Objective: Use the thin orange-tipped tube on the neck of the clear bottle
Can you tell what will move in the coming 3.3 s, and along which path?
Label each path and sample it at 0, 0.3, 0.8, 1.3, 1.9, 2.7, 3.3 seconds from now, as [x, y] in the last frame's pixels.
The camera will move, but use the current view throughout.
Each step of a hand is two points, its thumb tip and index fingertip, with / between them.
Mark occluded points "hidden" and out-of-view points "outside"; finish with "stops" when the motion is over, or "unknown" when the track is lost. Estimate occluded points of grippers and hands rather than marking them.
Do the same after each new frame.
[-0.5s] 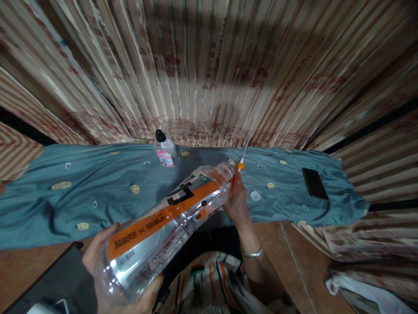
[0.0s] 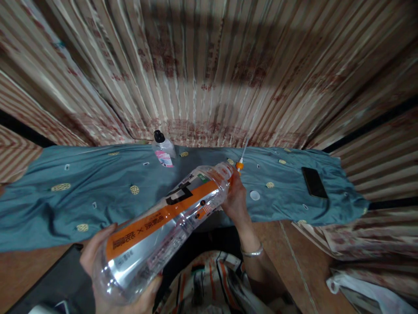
left hand: [160, 266]/[110, 231] [159, 265]/[107, 232] [154, 263]/[110, 234] stops

